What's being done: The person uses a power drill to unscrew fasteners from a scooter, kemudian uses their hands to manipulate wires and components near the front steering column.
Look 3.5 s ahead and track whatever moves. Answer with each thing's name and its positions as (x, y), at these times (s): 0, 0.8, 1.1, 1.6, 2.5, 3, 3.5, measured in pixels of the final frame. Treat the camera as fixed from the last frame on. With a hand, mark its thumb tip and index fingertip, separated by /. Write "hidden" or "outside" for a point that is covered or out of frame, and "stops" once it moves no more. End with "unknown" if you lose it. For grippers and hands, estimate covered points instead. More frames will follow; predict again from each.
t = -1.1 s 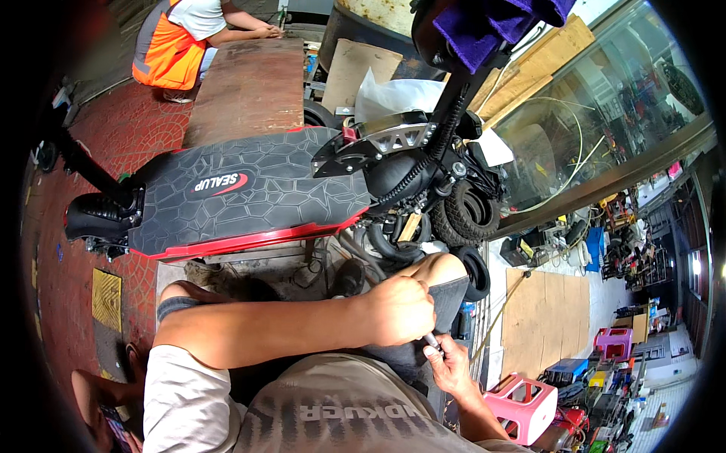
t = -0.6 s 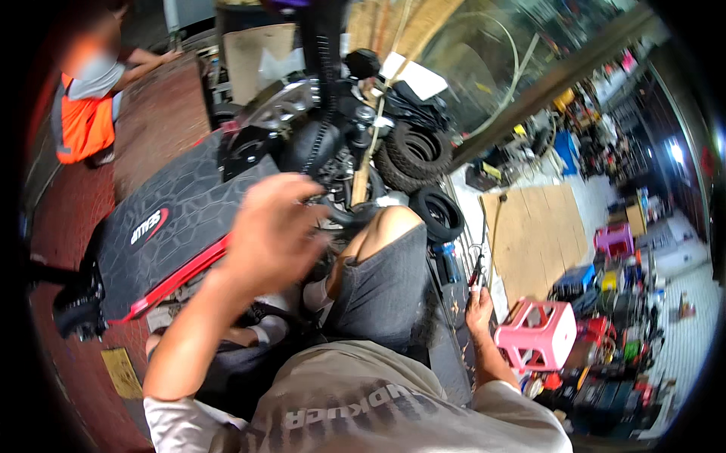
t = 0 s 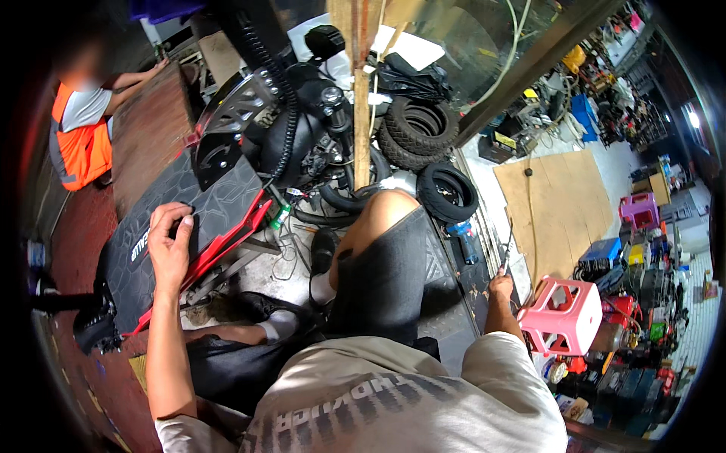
left hand: (189, 219)/(189, 212) (201, 218)/(195, 211) (151, 240)/(151, 234) (71, 290)/(70, 294) (82, 275)/(88, 286) (81, 276)/(88, 290) (89, 263)/(96, 275)
right hand: (505, 269)/(508, 276) (498, 184)/(502, 183) (462, 94)/(465, 77) outside/(298, 2) outside outside outside/(323, 10)

